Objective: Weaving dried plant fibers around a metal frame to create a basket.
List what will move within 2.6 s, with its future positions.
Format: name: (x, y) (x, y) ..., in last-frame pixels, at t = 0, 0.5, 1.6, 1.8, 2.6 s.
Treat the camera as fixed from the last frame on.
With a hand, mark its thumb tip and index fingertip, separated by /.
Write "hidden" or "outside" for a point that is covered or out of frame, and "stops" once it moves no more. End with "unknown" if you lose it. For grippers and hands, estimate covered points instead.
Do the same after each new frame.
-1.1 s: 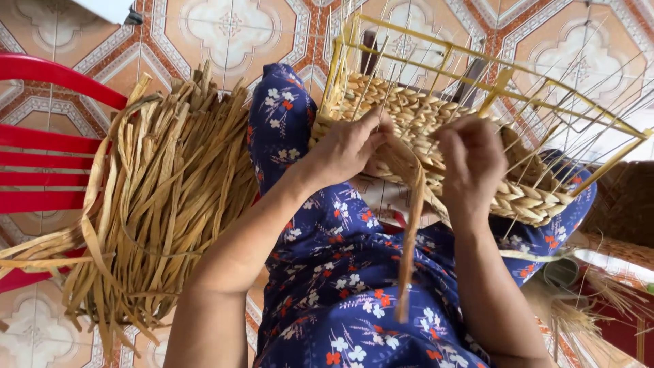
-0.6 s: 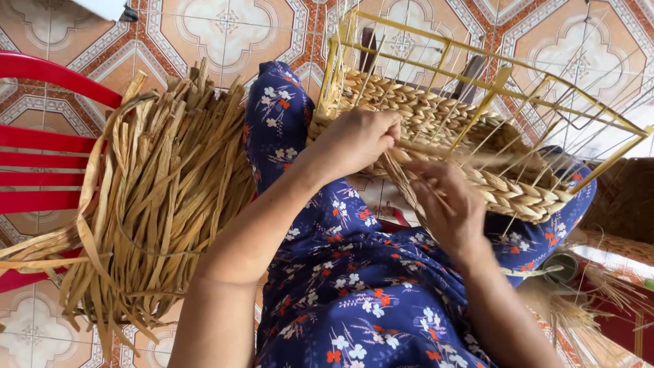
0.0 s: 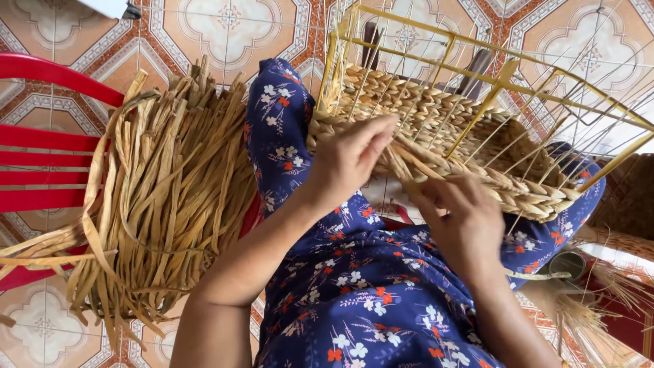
dried fiber weaving strand: (407, 176) (425, 173) (424, 188) (420, 186) (463, 146)
left hand: (390, 136)/(393, 118) (411, 144)/(402, 140) (404, 123)/(399, 113) (420, 136)/(421, 119) (430, 151)/(420, 149)
right hand: (427, 192)/(434, 187) (452, 164)/(451, 157) (479, 186)/(497, 175) (426, 200)/(441, 185) (470, 174)/(475, 163)

